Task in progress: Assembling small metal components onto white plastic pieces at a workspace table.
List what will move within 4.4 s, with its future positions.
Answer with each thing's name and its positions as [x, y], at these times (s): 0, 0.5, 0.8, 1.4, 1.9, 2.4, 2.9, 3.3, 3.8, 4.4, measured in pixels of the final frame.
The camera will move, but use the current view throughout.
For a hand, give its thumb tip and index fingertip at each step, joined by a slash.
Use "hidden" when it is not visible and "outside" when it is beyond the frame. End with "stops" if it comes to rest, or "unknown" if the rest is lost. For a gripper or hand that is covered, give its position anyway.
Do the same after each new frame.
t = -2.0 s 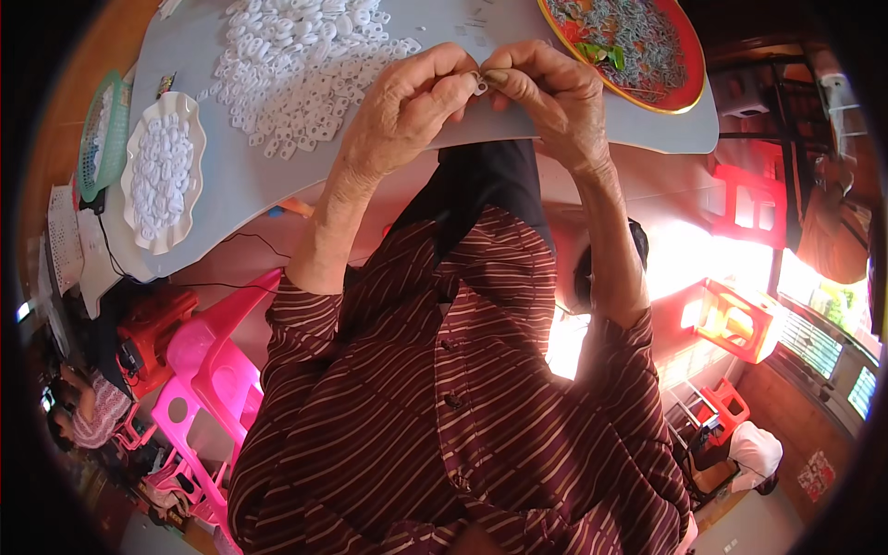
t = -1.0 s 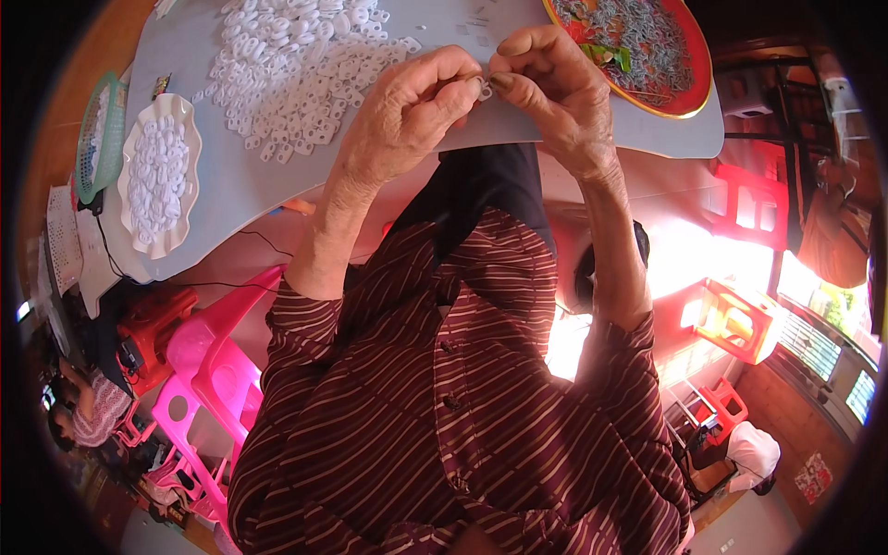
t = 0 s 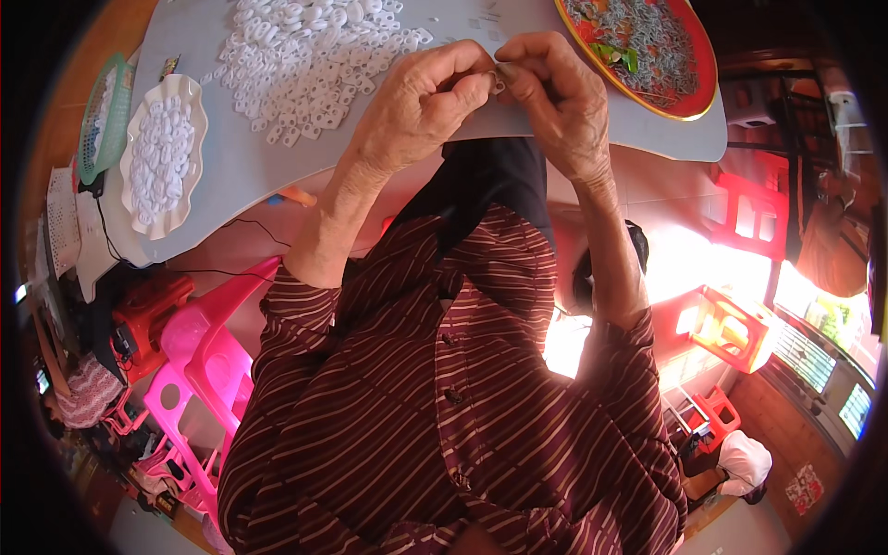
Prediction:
white plastic piece: [497, 83] [498, 86] [500, 85] [500, 74] [503, 69] [494, 72] [524, 42] [517, 51] stops
white plastic piece: hidden hidden hidden hidden hidden hidden [486, 28] [486, 32] [504, 30] [510, 34]
left hand: [489, 82]/[482, 86] [492, 90]/[486, 91] [491, 87]/[487, 84] [491, 81]/[490, 77] [385, 25]/[390, 11] [375, 6]/outside [472, 37]/[474, 41] [483, 33]/[478, 29] [495, 22]/[498, 17] [502, 24]/[502, 19]
right hand: [506, 72]/[509, 52] [505, 75]/[504, 74] [502, 69]/[506, 70] [502, 69]/[512, 72] [504, 75]/[506, 69] [493, 77]/[496, 73] [529, 45]/[521, 42] [523, 52]/[517, 47] [516, 56]/[527, 26] [515, 59]/[526, 24]

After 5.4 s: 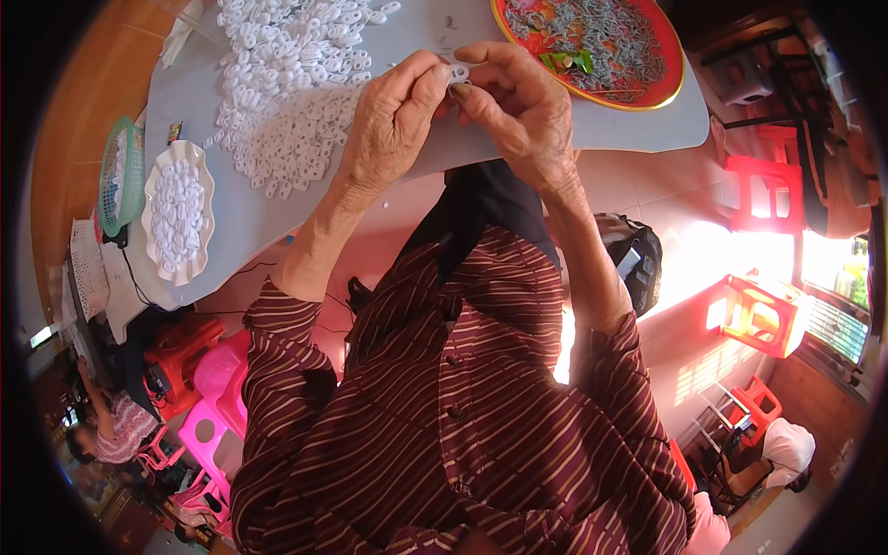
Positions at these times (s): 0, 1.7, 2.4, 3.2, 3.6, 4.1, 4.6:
left hand: [444, 69]/[443, 78] [434, 81]/[438, 99] [382, 86]/[397, 125] [408, 91]/[417, 118] [319, 27]/[323, 22] [325, 27]/[331, 16] [355, 62]/[355, 50]
right hand: [462, 91]/[465, 58] [460, 91]/[457, 72] outside [460, 18]/[461, 12] [444, 91]/[436, 76] [472, 77]/[467, 65] [455, 91]/[457, 81]

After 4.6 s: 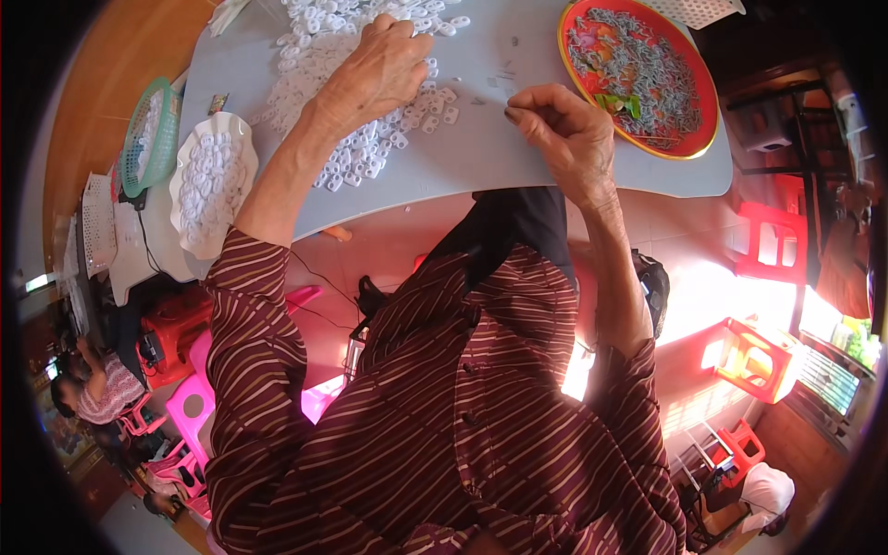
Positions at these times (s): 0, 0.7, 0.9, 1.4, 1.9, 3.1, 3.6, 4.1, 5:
white plastic piece: hidden [511, 93] [510, 97] [516, 96] [517, 101] [513, 103] [512, 107] [521, 110] [509, 106]
left hand: [418, 67]/[419, 55] [495, 107]/[496, 97] [502, 103]/[501, 97] [508, 100]/[514, 87] [510, 103]/[513, 89] [500, 102]/[505, 76] [503, 112]/[502, 93] [503, 123]/[525, 92] [494, 102]/[510, 102]
right hand: [515, 115]/[518, 106] [522, 105]/[522, 89] [525, 108]/[521, 94] [537, 95]/[541, 69] [535, 99]/[538, 74] [535, 93]/[528, 91] [526, 106]/[522, 101] [532, 104]/[527, 103] [527, 102]/[520, 99]

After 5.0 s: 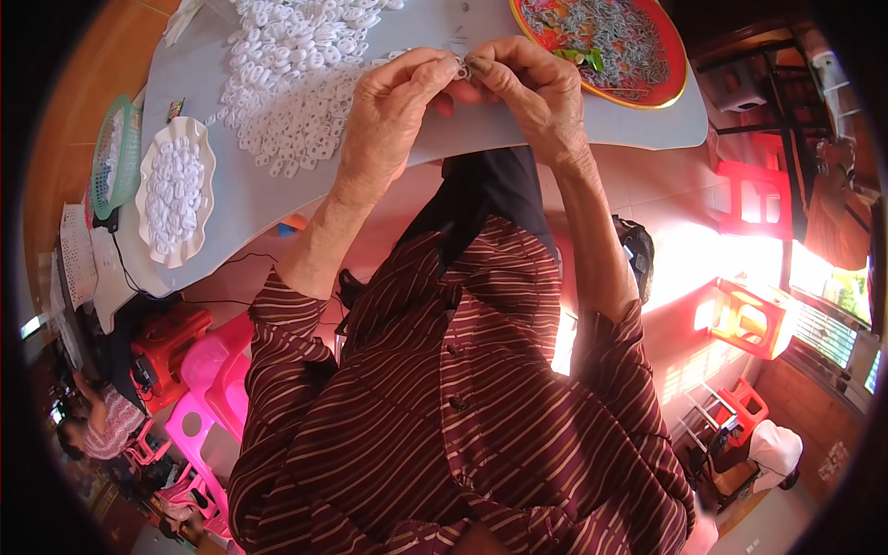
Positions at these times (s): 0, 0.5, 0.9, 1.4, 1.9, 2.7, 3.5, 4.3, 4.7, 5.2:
left hand: [445, 66]/[463, 65] [444, 69]/[459, 78] [453, 69]/[466, 82] [459, 67]/[471, 80] [452, 68]/[463, 81] [455, 74]/[465, 86] [468, 84]/[472, 89] [462, 86]/[469, 82] [453, 78]/[464, 79] [460, 75]/[471, 76]

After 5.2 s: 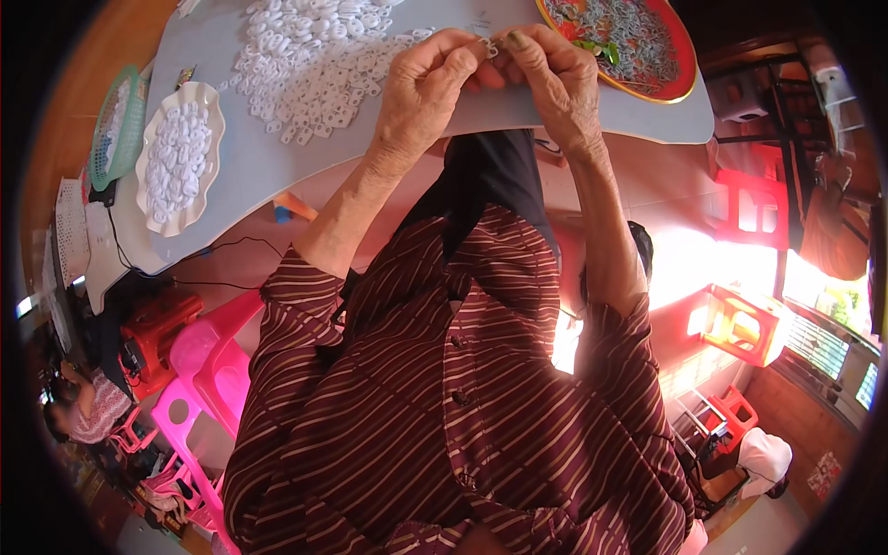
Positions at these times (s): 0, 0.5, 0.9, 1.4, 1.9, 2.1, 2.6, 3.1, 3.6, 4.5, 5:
white plastic piece: [490, 49] [505, 41] [493, 57] [490, 65] [489, 62] [498, 62] [487, 81] [541, 82] [508, 43] [502, 55] [496, 59]
white plastic piece: hidden hidden hidden outside [550, 37] [550, 37] [538, 35] [525, 33] [487, 23] [512, 40] [506, 43]
left hand: [484, 55]/[493, 58] [399, 5]/outside outside outside outside [513, 30]/[520, 24] [533, 47]/[521, 22] [510, 37]/[506, 34] [469, 21]/[482, 28] [497, 37]/[494, 41] [491, 37]/[483, 51]
right hand: [501, 42]/[499, 48] [507, 49]/[507, 43] [499, 68]/[498, 62] [494, 77]/[493, 67] [493, 72]/[494, 62] [500, 70]/[502, 61] [497, 94]/[504, 75] [544, 91]/[549, 79] [511, 51]/[506, 42] [511, 58]/[514, 32] [493, 68]/[505, 38]

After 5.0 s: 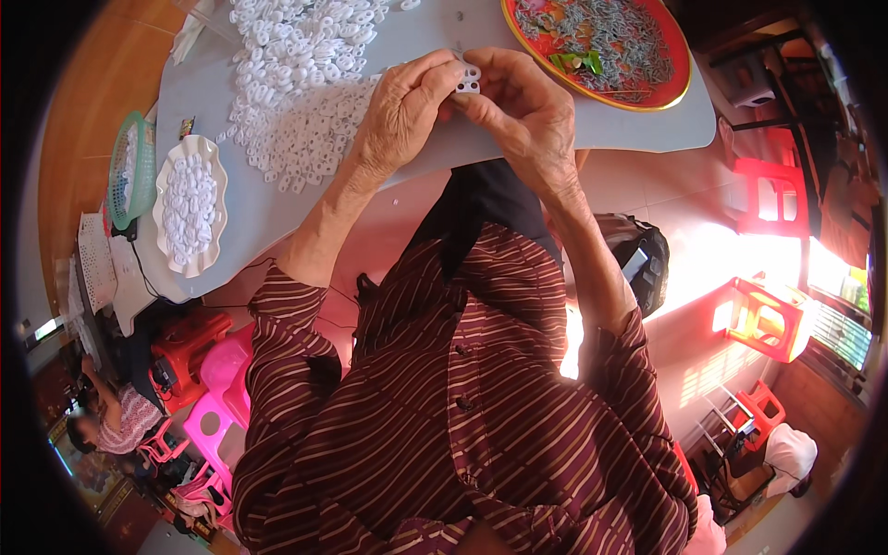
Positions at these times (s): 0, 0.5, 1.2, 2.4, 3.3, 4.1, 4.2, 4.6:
white plastic piece: hidden hidden hidden hidden [375, 21] [432, 35] [439, 34] [441, 50]
left hand: [457, 67]/[456, 79] [456, 70]/[453, 85] [462, 69]/[462, 87] [390, 58]/[419, 101] [366, 31]/[367, 26] [386, 54]/[391, 55] [390, 49]/[388, 45] [412, 39]/[425, 76]
right hand: [463, 98]/[474, 64] [461, 102]/[473, 76] [475, 93]/[480, 77] [400, 1]/outside [389, 8]/[377, 8] [448, 23]/[439, 31] [456, 24]/[444, 34] [452, 51]/[448, 40]

